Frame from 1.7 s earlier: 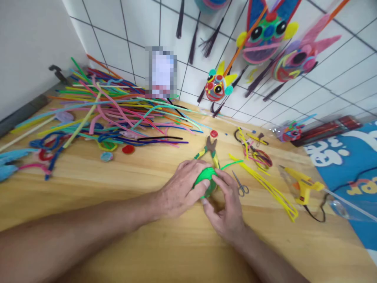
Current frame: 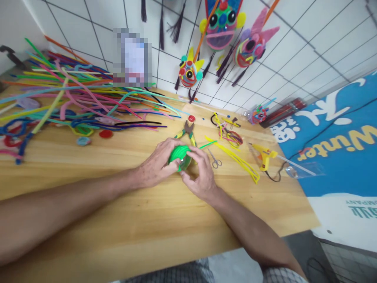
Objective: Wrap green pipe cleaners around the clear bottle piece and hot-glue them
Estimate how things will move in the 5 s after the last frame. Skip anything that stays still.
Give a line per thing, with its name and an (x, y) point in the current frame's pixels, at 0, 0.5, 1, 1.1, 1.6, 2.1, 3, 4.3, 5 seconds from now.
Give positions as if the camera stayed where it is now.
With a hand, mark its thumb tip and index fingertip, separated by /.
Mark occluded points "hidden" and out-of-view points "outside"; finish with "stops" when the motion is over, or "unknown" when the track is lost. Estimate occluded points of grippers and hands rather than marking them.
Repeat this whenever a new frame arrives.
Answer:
yellow hot glue gun: (265, 155) (265, 155) (265, 155) (265, 155) (265, 155) (265, 155) (265, 155) (274, 152) (225, 149)
right hand: (184, 170)/(187, 152) (184, 170)/(186, 152) (183, 170)/(185, 151) (183, 171)/(184, 153) (185, 169)/(185, 150) (184, 169)/(184, 150) (258, 168)/(262, 163) (266, 157)/(269, 157) (213, 153)/(222, 155)

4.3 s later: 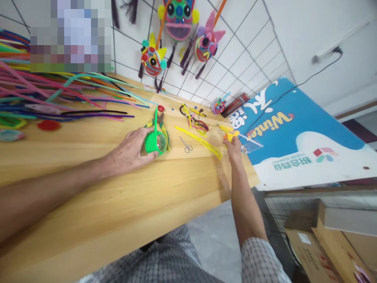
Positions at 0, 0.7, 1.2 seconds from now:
yellow hot glue gun: (230, 134) (192, 133) (187, 138)
left hand: (157, 152)/(155, 131) (156, 148)/(160, 130) (158, 149)/(163, 129)
right hand: (225, 139)/(227, 139) (183, 138)/(191, 139) (181, 142)/(186, 145)

